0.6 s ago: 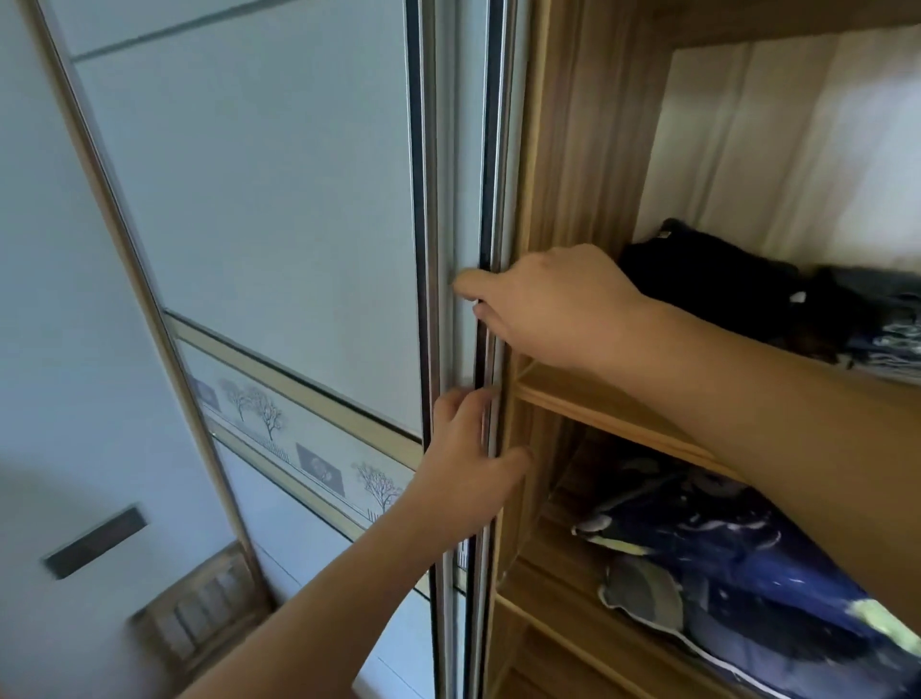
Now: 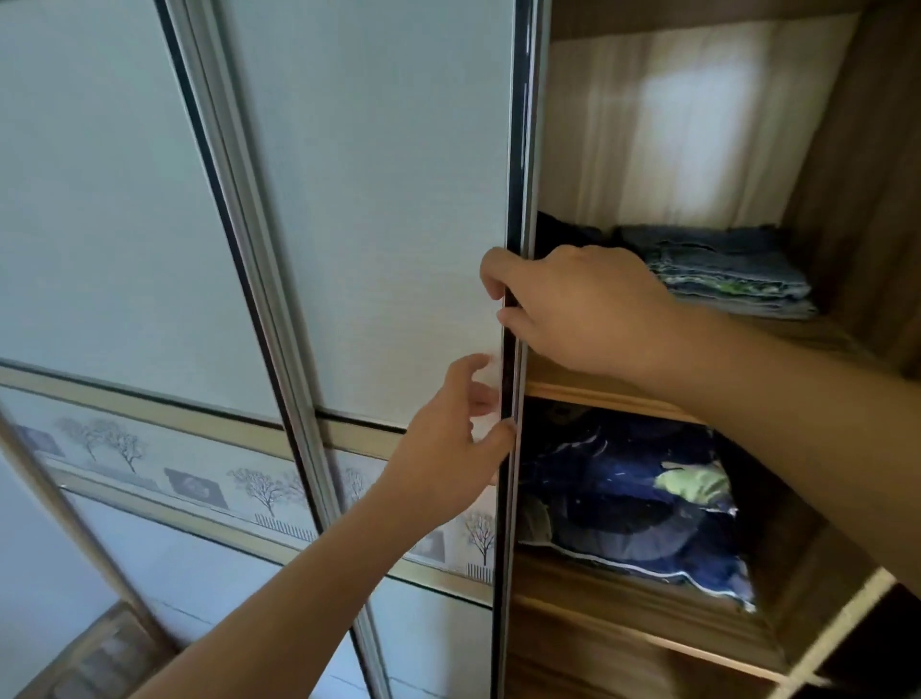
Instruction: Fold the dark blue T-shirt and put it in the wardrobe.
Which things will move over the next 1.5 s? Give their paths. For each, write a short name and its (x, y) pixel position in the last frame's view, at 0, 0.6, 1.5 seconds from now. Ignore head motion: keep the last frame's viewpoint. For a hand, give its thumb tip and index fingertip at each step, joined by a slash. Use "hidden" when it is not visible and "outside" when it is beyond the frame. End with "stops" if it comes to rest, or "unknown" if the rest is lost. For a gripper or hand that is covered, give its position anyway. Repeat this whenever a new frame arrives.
white sliding wardrobe door with tree-pattern band: (403, 324) (573, 304) (640, 326)
left hand: (513, 413)/(496, 354) (694, 467)/(738, 392) (775, 486)/(902, 391)
right hand: (506, 297)/(503, 285) (903, 335)/(891, 281) outside

